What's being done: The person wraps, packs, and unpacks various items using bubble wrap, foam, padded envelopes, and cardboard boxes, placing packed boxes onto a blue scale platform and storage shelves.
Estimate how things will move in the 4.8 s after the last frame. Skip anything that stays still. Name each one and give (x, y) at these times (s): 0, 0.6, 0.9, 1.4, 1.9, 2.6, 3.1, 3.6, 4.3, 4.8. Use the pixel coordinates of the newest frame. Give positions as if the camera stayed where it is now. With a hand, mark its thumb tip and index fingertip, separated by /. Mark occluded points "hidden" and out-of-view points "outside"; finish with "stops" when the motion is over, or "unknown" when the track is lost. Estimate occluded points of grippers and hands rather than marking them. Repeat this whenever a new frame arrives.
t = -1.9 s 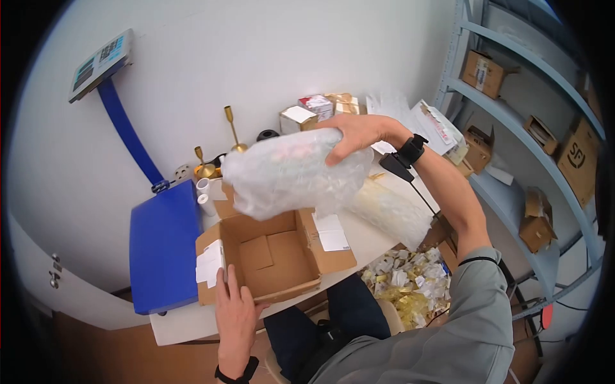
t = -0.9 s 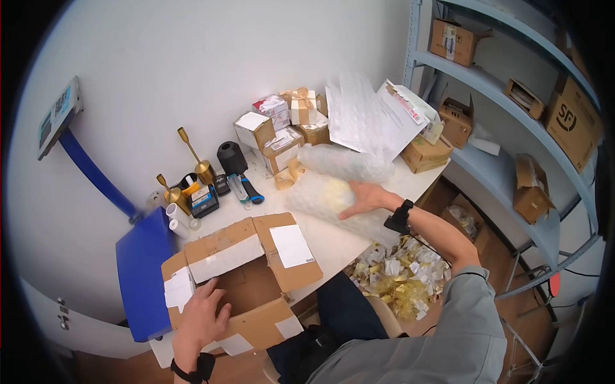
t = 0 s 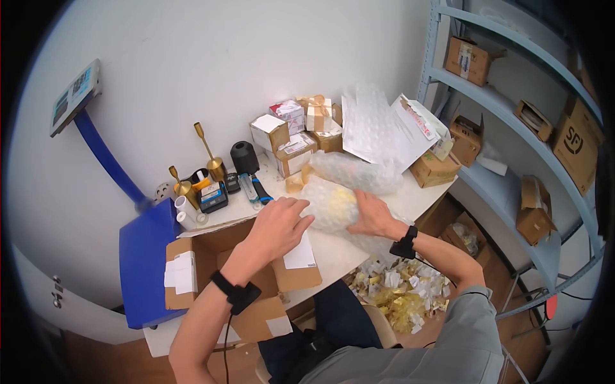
cardboard box with white labels: (236, 274) (236, 274) (236, 274) (236, 274) (236, 274) (236, 274) (235, 280) (241, 253) (256, 259) (253, 273)
bubble-wrapped yellow item: (346, 211) (359, 208) (365, 205) (375, 200) (370, 205) (292, 290) (263, 298) (267, 313) (234, 274) (233, 277)
left hand: (311, 218)/(305, 203) (342, 186)/(301, 191) (344, 180)/(324, 180) (348, 174)/(336, 169) (336, 171)/(322, 168) (230, 239)/(250, 239) (210, 257)/(229, 255) (197, 241)/(206, 211) (198, 246)/(202, 223) (239, 289)/(204, 242)
right hand: (351, 228)/(357, 191) (354, 225)/(365, 189) (359, 224)/(370, 189) (364, 221)/(376, 180) (379, 208)/(363, 201) (339, 286)/(316, 257) (314, 297)/(291, 289) (328, 309)/(308, 276) (234, 269)/(234, 258) (231, 266)/(244, 248)

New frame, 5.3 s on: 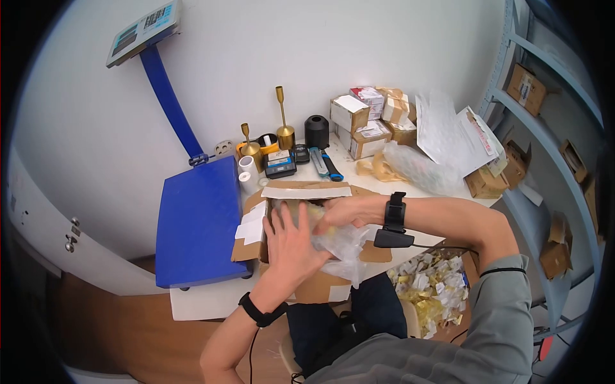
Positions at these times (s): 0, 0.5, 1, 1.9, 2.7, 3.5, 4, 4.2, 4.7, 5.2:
cardboard box with white labels: (309, 240) (307, 239) (310, 237) (311, 236) (306, 237) (315, 231) (317, 233) (317, 234) (320, 222) (324, 232)
bubble-wrapped yellow item: (327, 236) (312, 236) (308, 228) (308, 235) (310, 233) hidden hidden hidden hidden hidden
left hand: (326, 251)/(300, 205) (334, 262)/(323, 266) (340, 249)/(336, 252) (348, 273)/(329, 268) (269, 266)/(266, 269) (314, 278)/(310, 260) (286, 284)/(292, 265) (294, 290)/(298, 269) (291, 254)/(269, 234) (287, 251)/(267, 226)
right hand: (316, 234)/(320, 224) (313, 248)/(320, 236) (332, 230)/(338, 232) (291, 217)/(303, 202) (337, 213)/(329, 193) (367, 256)/(361, 231) (393, 257)/(378, 244) (380, 264)/(372, 249) (364, 171)/(351, 168) (361, 221)/(350, 207)

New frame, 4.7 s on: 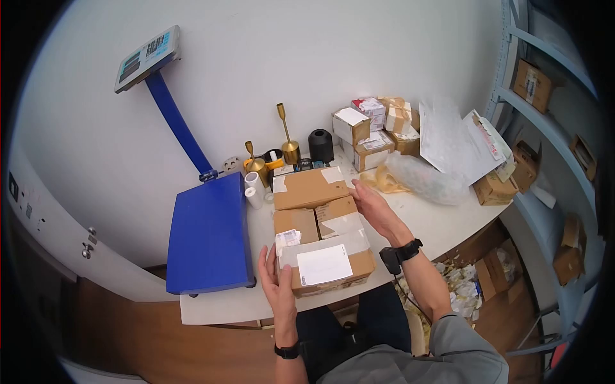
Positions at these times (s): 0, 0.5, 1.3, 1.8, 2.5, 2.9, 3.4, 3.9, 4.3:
cardboard box with white labels: (321, 235) (323, 245) (207, 220) (187, 212) stops
gold ribbon: (381, 180) (381, 180) (381, 180) (381, 180) (381, 180) (381, 180) (381, 181) (389, 150) (386, 153)
left hand: (287, 266)/(267, 247) (283, 263)/(267, 240) (165, 228)/(170, 206) (151, 214)/(162, 203) (237, 317)/(237, 307) (274, 297)/(274, 292) stops
right hand: (359, 185)/(350, 182) (356, 235)/(346, 221) (231, 199)/(225, 183) (195, 192)/(198, 179) (421, 217)/(432, 197) (428, 198)/(434, 177) (383, 196)/(387, 186) (397, 135)/(396, 141) (395, 133)/(394, 142)

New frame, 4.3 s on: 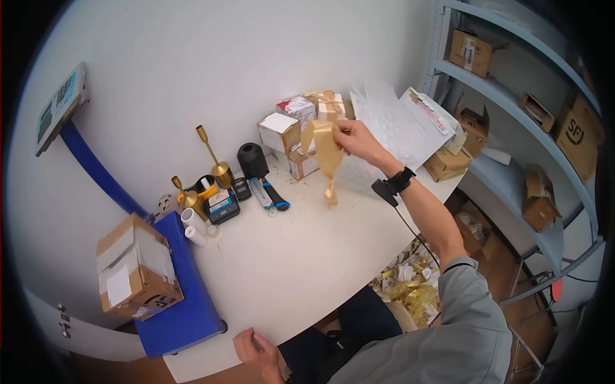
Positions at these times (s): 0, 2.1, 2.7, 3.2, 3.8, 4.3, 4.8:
gold ribbon: (324, 154) (497, 84) stops
white SF envelope: hidden hidden hidden hidden (406, 132) (401, 133) (344, 168)
white SF envelope with torn edge: (416, 128) (416, 128) (416, 128) (419, 127) (427, 114) (431, 119) (421, 129)
bubble wrap sheet: (381, 117) (381, 117) (381, 117) (386, 108) hidden hidden (401, 126)
right hand: (330, 132)/(330, 143) (456, 260)/(452, 257) (380, 188)/(386, 161) (381, 140)/(385, 121) (426, 133)/(443, 123) (417, 126)/(420, 126) (411, 211)/(405, 202)

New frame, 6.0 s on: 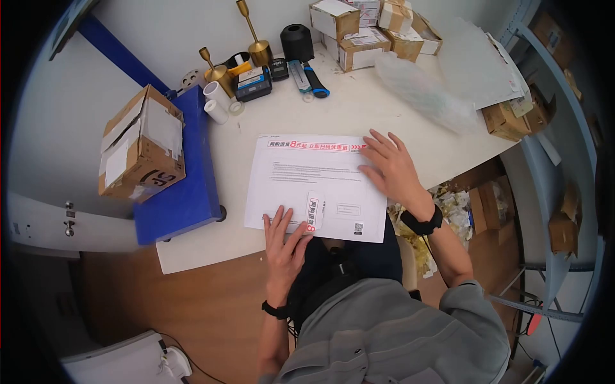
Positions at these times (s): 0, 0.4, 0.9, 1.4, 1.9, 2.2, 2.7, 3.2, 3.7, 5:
white SF envelope: (317, 187) (317, 187) (317, 189) (316, 189) (321, 184) (324, 188) (323, 185) (316, 181) (232, 22) (403, 138)
white SF envelope with torn edge: (485, 67) (485, 67) (485, 67) (485, 67) (485, 67) (485, 67) (492, 74) (561, 62) (383, 197) (298, 195)
torn envelope strip: (313, 214) (308, 209) (356, 172) hidden hidden hidden hidden hidden hidden hidden
left hand: (307, 236)/(306, 222) (298, 230)/(295, 223) (303, 229)/(295, 221) (325, 241)/(307, 212) (313, 235)/(307, 211) (305, 233)/(300, 208) (306, 233)/(303, 204) (295, 218)/(289, 197) (168, 91)/(206, 84) (326, 258)/(304, 207)
right hand: (362, 173)/(360, 151) (320, 210)/(316, 199) (375, 169)/(361, 178) (453, 211)/(460, 195) (373, 152)/(379, 156) (472, 124)/(475, 125) (507, 84)/(502, 89) (562, 113)/(562, 117) (436, 221)/(425, 216) (354, 194)/(347, 191)

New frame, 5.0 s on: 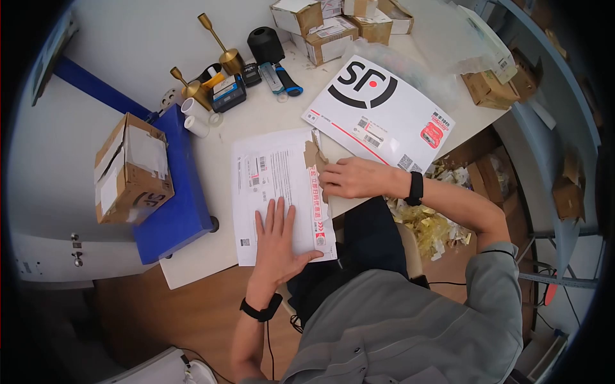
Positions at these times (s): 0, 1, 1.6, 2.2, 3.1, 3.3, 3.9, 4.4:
white SF envelope with torn edge: (283, 197) (283, 217) (281, 201) (284, 202) (292, 208) (297, 209) (299, 199) (293, 185)
left hand: (320, 256)/(290, 207) (316, 259)/(295, 251) (286, 227)/(271, 198) (244, 212)/(249, 194) (283, 242)/(297, 214) (255, 234)/(264, 208) (242, 198)/(244, 187) (271, 226)/(261, 203)
right hand: (339, 188)/(332, 185) (334, 228)/(332, 222) (319, 231)/(317, 222) (320, 248)/(315, 235) (301, 253)/(295, 249) (319, 265)/(311, 253) (349, 244)/(336, 230) (355, 171)/(364, 161)

